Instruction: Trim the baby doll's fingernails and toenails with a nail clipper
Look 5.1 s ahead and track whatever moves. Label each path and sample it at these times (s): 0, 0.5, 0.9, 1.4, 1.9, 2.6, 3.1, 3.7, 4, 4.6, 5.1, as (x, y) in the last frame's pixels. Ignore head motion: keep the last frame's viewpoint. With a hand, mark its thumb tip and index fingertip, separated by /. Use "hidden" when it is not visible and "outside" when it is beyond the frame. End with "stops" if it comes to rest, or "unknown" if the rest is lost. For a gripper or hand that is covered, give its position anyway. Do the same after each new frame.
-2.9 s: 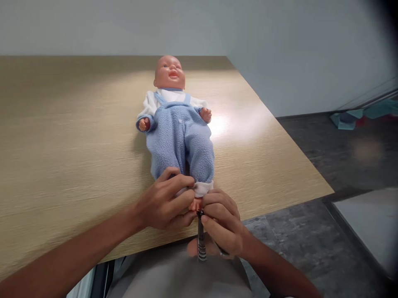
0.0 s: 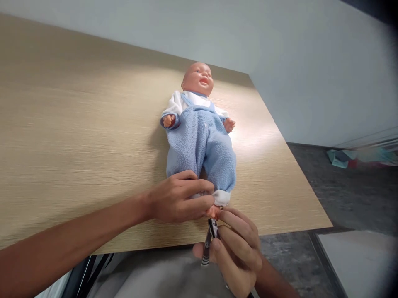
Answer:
metal nail clipper: (209, 241) (202, 235) (198, 236) (226, 232) (216, 219) (199, 210) (207, 212) (216, 229) (213, 230) (227, 214) (210, 219)
left hand: (210, 207)/(208, 204) (209, 207)/(206, 206) (208, 206)/(207, 206) (203, 205)/(206, 208) (205, 213)/(206, 207) (205, 218)/(195, 203) (206, 213)/(199, 203) (202, 202)/(196, 189) (200, 201)/(191, 189) (203, 202)/(206, 181) (200, 196)/(201, 184)
right hand: (199, 237)/(211, 247) (194, 235)/(199, 241) (193, 231)/(191, 233) (210, 242)/(214, 218) (197, 217)/(206, 209) (188, 215)/(205, 216) (191, 219)/(201, 214) (206, 236)/(204, 211) (200, 235)/(198, 215) (222, 233)/(221, 209) (212, 210)/(204, 211)

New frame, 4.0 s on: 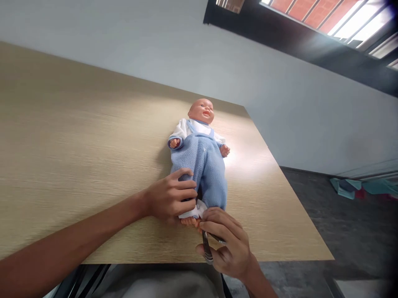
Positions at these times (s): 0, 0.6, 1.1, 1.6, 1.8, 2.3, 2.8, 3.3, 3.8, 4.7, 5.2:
metal nail clipper: (208, 243) (220, 226) (206, 232) (198, 234) (200, 231) (200, 232) (209, 224) (206, 226) (203, 231) (217, 222) (199, 224)
left hand: (198, 216)/(190, 205) (200, 216)/(204, 198) (198, 211)/(200, 200) (197, 206)/(196, 201) (198, 211)/(196, 196) (195, 195)/(190, 196) (199, 206)/(195, 197) (201, 205)/(195, 198) (201, 204)/(194, 199) (201, 203)/(199, 190) (199, 198)/(197, 191)
right hand: (196, 247)/(196, 228) (215, 243)/(215, 220) (208, 224)/(201, 224) (199, 228)/(203, 232) (200, 224)/(204, 231) (194, 228)/(205, 232) (202, 233)/(207, 219) (198, 235)/(207, 224) (193, 233)/(208, 233) (210, 239)/(213, 216) (204, 209)/(200, 227)

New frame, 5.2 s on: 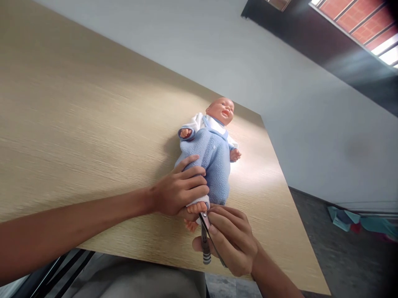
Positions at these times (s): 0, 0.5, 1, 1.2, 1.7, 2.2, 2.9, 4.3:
metal nail clipper: (206, 234) (203, 233) (201, 236) (200, 233) (197, 233) (196, 232) (197, 233) (193, 237)
right hand: (212, 218)/(206, 239) (203, 224)/(203, 231) (206, 225)/(201, 234) (205, 222)/(203, 232) (201, 226)/(199, 233) (195, 227)/(195, 240) (196, 226)/(199, 239) (192, 228)/(194, 244)

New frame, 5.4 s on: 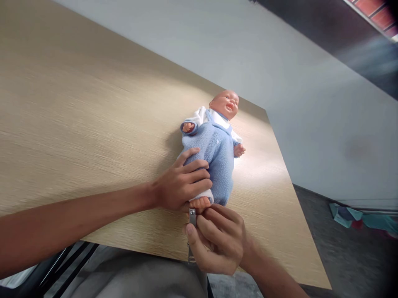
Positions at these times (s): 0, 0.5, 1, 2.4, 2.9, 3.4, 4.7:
metal nail clipper: (192, 228) (189, 227) (237, 223) (204, 133) (218, 106) (235, 109) (211, 124)
baby doll in blue overalls: (211, 147) (212, 148) (216, 151) (207, 167) (214, 146) (217, 134) (218, 131)
left hand: (210, 196)/(206, 188) (210, 196)/(205, 190) (209, 206)/(206, 193) (197, 241)/(192, 217) (191, 140)/(188, 140) (203, 124)/(209, 120) (205, 124)/(209, 120)
right hand: (194, 223)/(193, 238) (193, 221)/(195, 240) (222, 220)/(226, 214) (198, 143)/(203, 140) (211, 109)/(213, 112) (230, 108)/(233, 110) (212, 124)/(210, 127)

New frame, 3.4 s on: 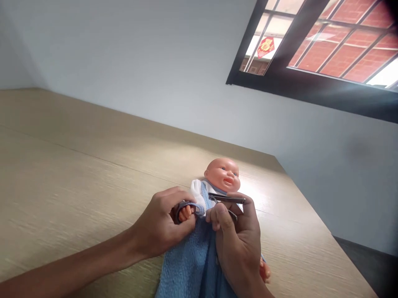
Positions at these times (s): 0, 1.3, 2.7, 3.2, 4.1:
metal nail clipper: (226, 202) (195, 233) (195, 228) (202, 234) (194, 237)
left hand: (190, 216)/(197, 212) (191, 220)/(197, 210) (193, 226)/(197, 212) (192, 223)/(197, 213) (192, 218)/(197, 212)
right hand: (219, 202)/(224, 200) (196, 235)/(192, 242) (194, 229)/(189, 234) (191, 245)/(201, 218) (194, 238)/(188, 247)

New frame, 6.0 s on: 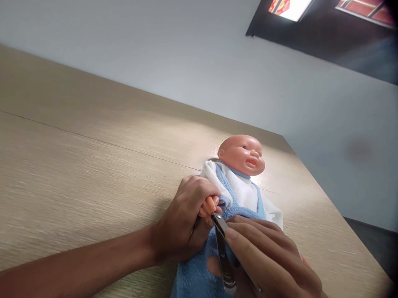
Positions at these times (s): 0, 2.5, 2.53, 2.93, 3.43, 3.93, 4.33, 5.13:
metal nail clipper: (223, 246) (217, 248) (217, 250) (211, 243) (206, 233) (202, 235) (274, 264) outside
baby doll in blue overalls: (230, 229) (231, 231) (231, 232) (232, 232) (232, 232) (234, 234) (241, 246) (261, 260)
left hand: (216, 211)/(226, 201) (217, 207)/(222, 202) (217, 207)/(222, 202) (218, 209)/(223, 200) (218, 209)/(221, 202) (217, 204)/(218, 202) (215, 217)/(211, 215) (303, 276)/(315, 258)
right hand: (224, 248)/(216, 251) (228, 239)/(216, 268) (227, 238)/(216, 268) (222, 240)/(207, 243) (214, 247)/(208, 254) (218, 246)/(205, 258) (250, 250)/(274, 242) outside

